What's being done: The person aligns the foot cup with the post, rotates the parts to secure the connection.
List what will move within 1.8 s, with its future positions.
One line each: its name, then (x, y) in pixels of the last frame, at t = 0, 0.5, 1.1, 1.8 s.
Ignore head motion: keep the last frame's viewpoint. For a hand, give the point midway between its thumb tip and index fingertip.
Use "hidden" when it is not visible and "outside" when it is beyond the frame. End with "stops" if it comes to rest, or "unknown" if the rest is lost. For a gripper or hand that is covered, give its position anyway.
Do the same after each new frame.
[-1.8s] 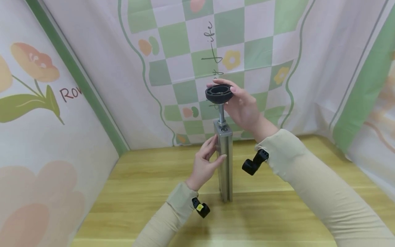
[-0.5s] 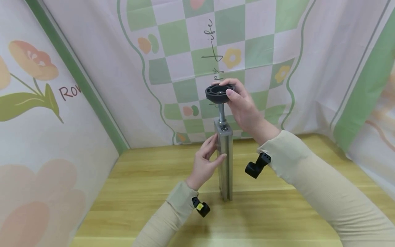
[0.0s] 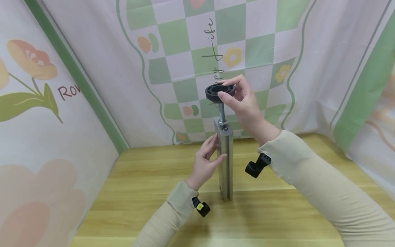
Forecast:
right hand: (232, 91) (229, 92) (224, 94) (234, 77)

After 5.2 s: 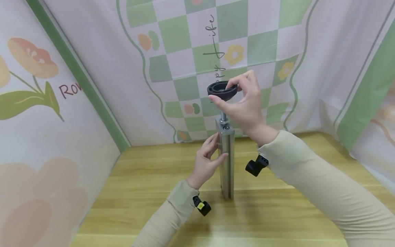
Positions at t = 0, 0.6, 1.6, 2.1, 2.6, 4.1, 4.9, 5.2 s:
right hand: (227, 94) (230, 88) (228, 82) (228, 83) (230, 90) (235, 76) (229, 82) (230, 85)

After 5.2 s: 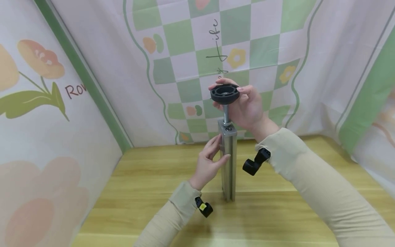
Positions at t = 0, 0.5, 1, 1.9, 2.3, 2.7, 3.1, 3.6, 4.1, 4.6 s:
right hand: (233, 87) (234, 87) (234, 87) (230, 92) (233, 87) (237, 79) (231, 81) (233, 86) stops

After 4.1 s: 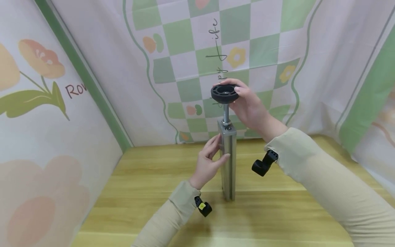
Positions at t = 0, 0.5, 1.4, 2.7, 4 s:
right hand: (235, 85) (234, 87) (234, 90) (228, 93) (231, 84)

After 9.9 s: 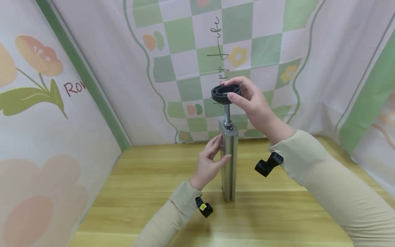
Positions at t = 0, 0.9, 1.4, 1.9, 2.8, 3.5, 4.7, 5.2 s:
right hand: (235, 91) (232, 89) (232, 86) (236, 81) (234, 87) (234, 87) (234, 92) (231, 93)

